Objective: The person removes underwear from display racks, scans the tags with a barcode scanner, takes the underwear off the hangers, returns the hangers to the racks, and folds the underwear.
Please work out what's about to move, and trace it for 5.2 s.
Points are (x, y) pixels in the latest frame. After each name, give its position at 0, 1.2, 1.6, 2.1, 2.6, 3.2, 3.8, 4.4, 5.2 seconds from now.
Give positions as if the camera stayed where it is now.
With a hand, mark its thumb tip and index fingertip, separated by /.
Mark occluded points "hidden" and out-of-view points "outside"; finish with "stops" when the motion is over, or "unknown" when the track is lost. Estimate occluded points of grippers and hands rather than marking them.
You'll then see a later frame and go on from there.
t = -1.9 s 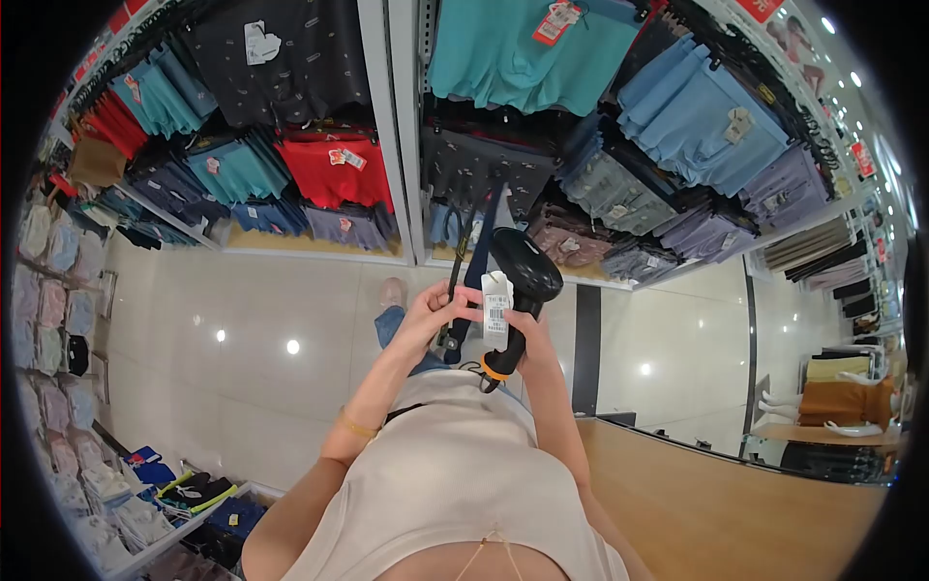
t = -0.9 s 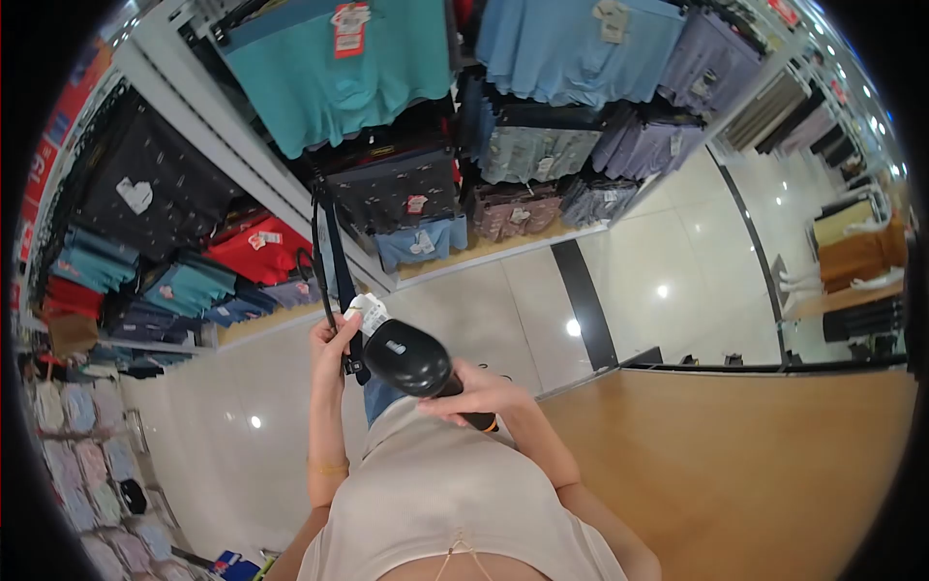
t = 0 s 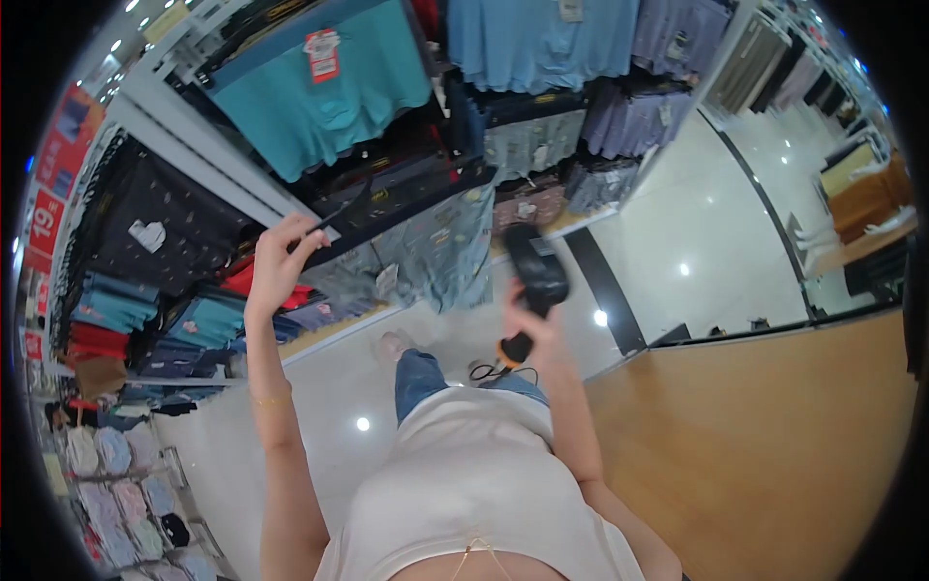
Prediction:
black barcode scanner: (534, 270) (607, 286) (665, 320) (692, 313) (705, 214) (720, 121) (685, 82) (694, 46) (711, 91)
gray patterned underwear with navy waistband: (414, 250) (493, 295) (591, 303) (613, 302) (636, 248) hidden hidden hidden hidden
black clip hanger with gold label: (380, 192) (536, 265) (603, 281) (640, 275) (603, 208) (580, 111) hidden hidden hidden
gray patterned underwear on black hanger: (534, 141) (534, 141) (531, 143) (546, 179) (518, 288) (545, 226) (523, 207) (515, 184) (516, 206)
left hand: (319, 235)/(319, 238) (493, 234)/(478, 244) (510, 112)/(508, 103) (527, 125)/(534, 128) (501, 152)/(488, 164) (478, 91)/(463, 109) (399, 96)/(401, 100) (257, 136)/(297, 66) (298, 222)/(272, 111)
right hand: (511, 311)/(511, 286) (583, 323)/(591, 305) (632, 342)/(643, 331) (662, 331)/(670, 326) (675, 261)/(680, 240) (689, 180)/(688, 151) (702, 190)/(666, 121) (724, 147)/(669, 74) (732, 187)/(675, 107)

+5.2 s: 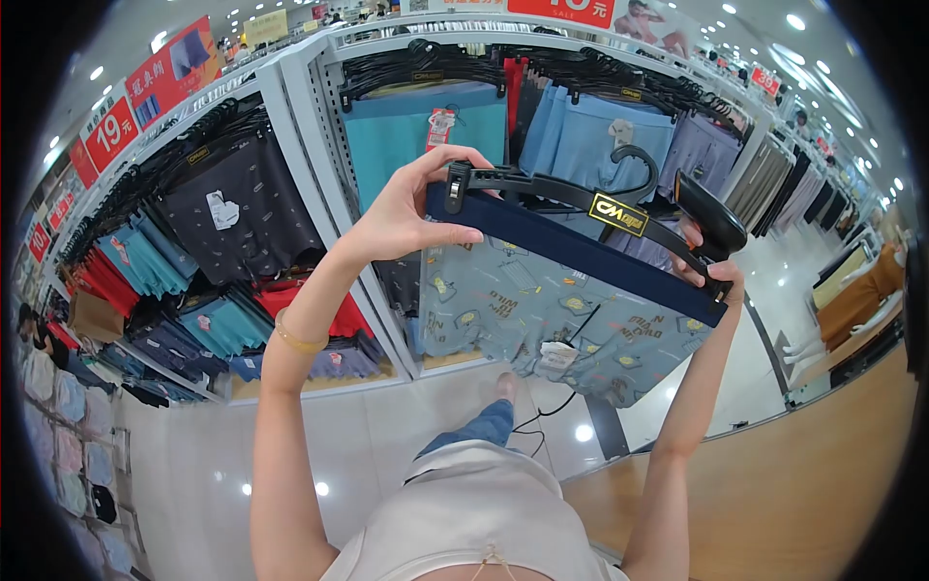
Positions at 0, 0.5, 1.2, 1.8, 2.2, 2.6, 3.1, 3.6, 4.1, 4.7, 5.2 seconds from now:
black barcode scanner: (710, 218) (705, 221) (675, 207) (653, 218) (654, 212) (643, 248) (634, 251) (630, 262) (578, 311) (325, 466) (327, 474)
gray patterned underwear on black hanger: (566, 290) (571, 310) (569, 318) (554, 325) (533, 311) (484, 262) (469, 268) (461, 270) (455, 272) (456, 306) (445, 360)
left hand: (480, 241)/(489, 165) (477, 224)/(477, 175) (509, 254)/(514, 235) (567, 226)/(544, 223) (565, 206)/(529, 216) (533, 145)/(486, 158) (512, 154)/(468, 148) (492, 157)/(436, 157) (492, 152)/(439, 164) (450, 219)/(424, 242) (426, 280)/(416, 307)
right hand: (717, 271)/(689, 227) (707, 275)/(684, 237) (680, 275)/(665, 240) (661, 284)/(644, 253) (648, 247)/(643, 238) (631, 273)/(629, 265) (625, 278)/(624, 271) (622, 287)/(618, 279) (576, 356)/(570, 339) (357, 501)/(350, 451) (381, 505)/(357, 460)

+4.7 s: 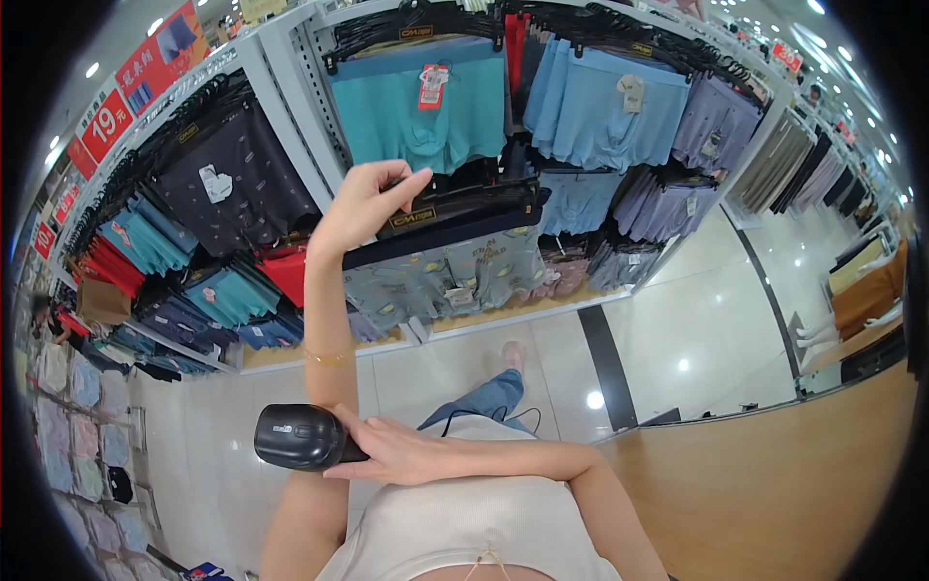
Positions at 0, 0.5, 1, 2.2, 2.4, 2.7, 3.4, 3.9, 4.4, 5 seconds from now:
black barcode scanner: (300, 437) (307, 445) (381, 376) (571, 216) (620, 209) (637, 202) (632, 185) (517, 267) (381, 380) (403, 400)
gray patterned underwear with navy waistband: hidden hidden hidden (457, 240) (496, 217) (497, 212) (540, 200) (516, 211) (522, 200) (570, 305)
black clip hanger with gold label: hidden hidden hidden (464, 185) (474, 181) (489, 211) (535, 198) (501, 198) (462, 193) (527, 264)
gray patterned underwear on black hanger: (443, 269) (432, 325) (462, 308) (476, 288) (536, 270) (584, 258) (568, 212) stops
left hand: (428, 175)/(403, 201) (403, 241)/(396, 270) (408, 201)/(409, 229) (464, 146)/(459, 172) (455, 163)/(452, 183) (467, 212)/(468, 224) (508, 199)/(507, 209) (493, 189)/(489, 204) (423, 172)/(430, 192) (493, 246)/(485, 222)
right hand: (330, 474)/(328, 422) (361, 477)/(337, 430) (402, 418)/(400, 360) (578, 203)/(582, 186) (619, 216)/(627, 197) (634, 224)/(646, 204) (625, 186)/(635, 175) (539, 278)/(522, 273) (435, 394)/(412, 377) (600, 259)/(586, 259)

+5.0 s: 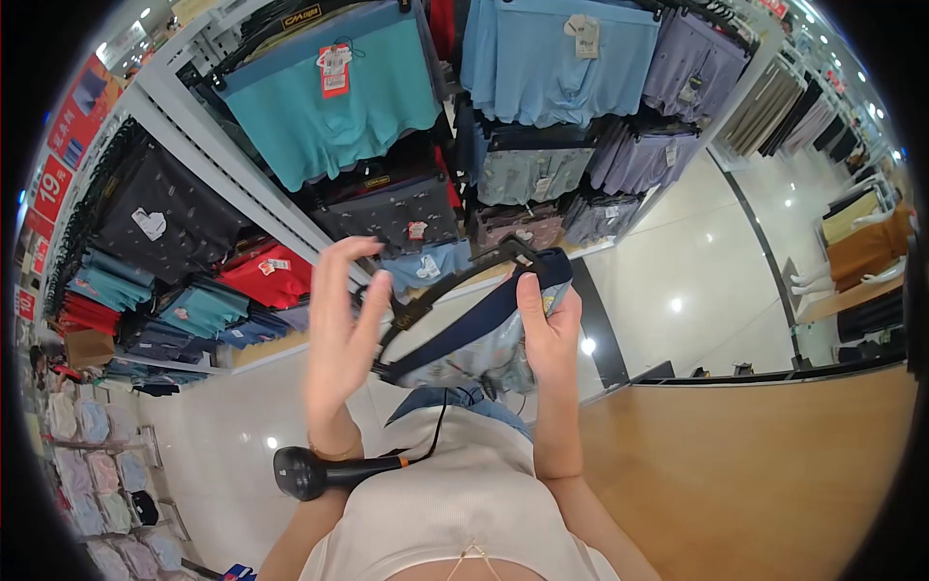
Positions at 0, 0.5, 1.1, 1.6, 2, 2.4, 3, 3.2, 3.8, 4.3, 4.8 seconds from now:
black barcode scanner: (305, 472) (311, 460) (312, 453) (298, 467) (303, 484) (301, 482) (305, 489) (303, 490) (285, 436) (297, 285) (313, 252)
gray patterned underwear with navy waistband: (486, 341) (465, 358) (418, 365) (430, 377) (445, 370) (429, 358) (510, 338) (538, 327) (595, 256) (601, 180) (581, 164)
black clip hanger with gold label: (428, 296) (415, 340) (319, 351) (476, 231) (535, 255) (515, 215) (450, 275) (459, 283) (573, 166) (563, 146) hidden
left hand: (384, 280)/(373, 249) (440, 284)/(447, 284) (232, 389)/(261, 337) (373, 313)/(346, 265) (428, 343)/(418, 332) (394, 324)/(395, 316) (356, 311)/(361, 314) (331, 306)/(339, 310) (344, 254)/(348, 245) (368, 172)/(370, 174) (429, 188)/(428, 182)
right hand: (524, 278)/(510, 274) (471, 308)/(465, 303) (415, 379)/(409, 349) (414, 371)/(420, 358) (419, 371)/(424, 354) (410, 357)/(425, 347) (515, 301)/(544, 253) (530, 294)/(541, 270) (610, 196)/(624, 208) (603, 146)/(623, 157) (577, 159)/(583, 152)

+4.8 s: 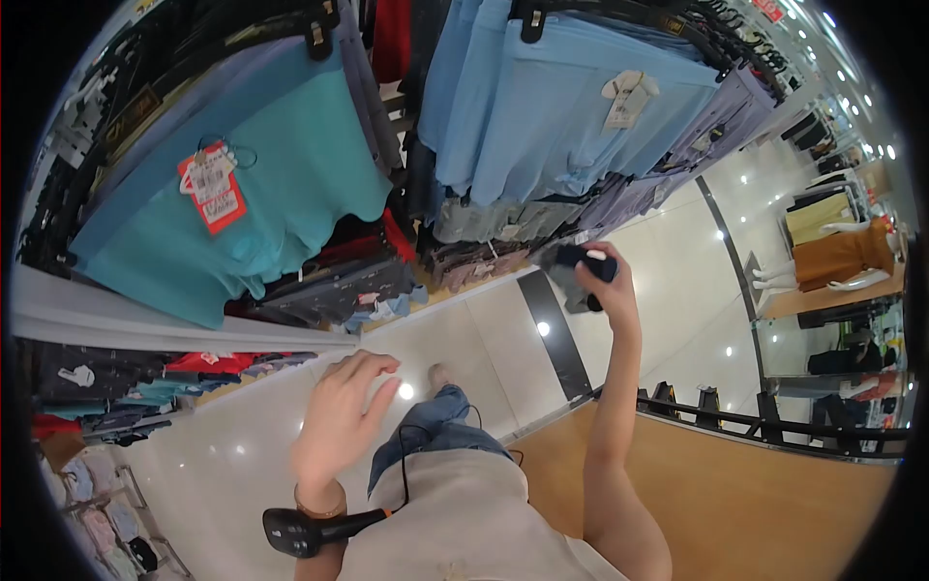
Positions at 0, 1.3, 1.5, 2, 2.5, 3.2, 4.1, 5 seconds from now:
black barcode scanner: (293, 532) outside outside outside outside outside outside outside
gray patterned underwear with navy waistband: (581, 273) (467, 571) outside outside outside (511, 580) (507, 579) (431, 535)
left hand: (395, 386)/(390, 368) outside/(435, 575) outside outside outside (492, 573)/(482, 552) (491, 580)/(490, 564) outside/(312, 564)
right hand: (576, 268)/(584, 252) (484, 554)/(495, 536) outside/(472, 569) outside outside outside/(502, 580) (496, 573)/(494, 551) (559, 424)/(557, 428)

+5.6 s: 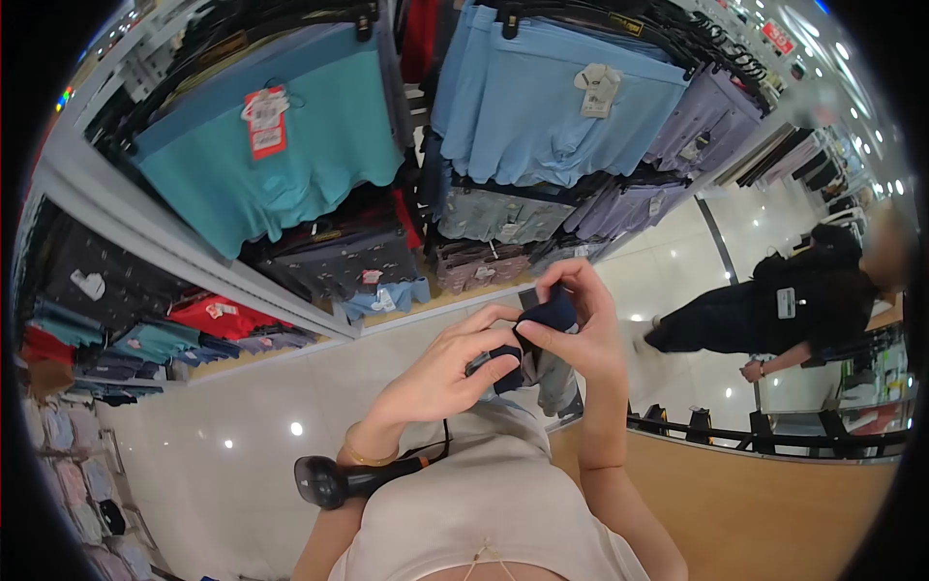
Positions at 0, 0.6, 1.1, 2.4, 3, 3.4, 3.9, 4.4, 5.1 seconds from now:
black barcode scanner: (322, 481) (349, 362) (386, 273) (639, 302) (665, 340) (660, 341) (669, 334) (669, 347) (672, 368)
gray patterned underwear with navy waistband: (534, 349) (541, 242) (550, 187) (646, 203) (651, 221) (650, 225) (652, 223) (659, 228) (661, 231)
left hand: (514, 362)/(513, 359) (531, 277)/(527, 273) (550, 199)/(548, 205) (656, 215)/(649, 216) (650, 230)/(647, 227) (648, 232)/(648, 229) (654, 228)/(652, 225) (672, 240)/(665, 239) (675, 246)/(670, 243)
right hand: (521, 329)/(543, 282) (563, 226)/(576, 198) (564, 158)/(568, 148) (655, 204)/(644, 190) (654, 203)/(645, 203) (651, 207)/(639, 199) (652, 219)/(646, 213) (655, 219)/(657, 218) (656, 223)/(657, 221)

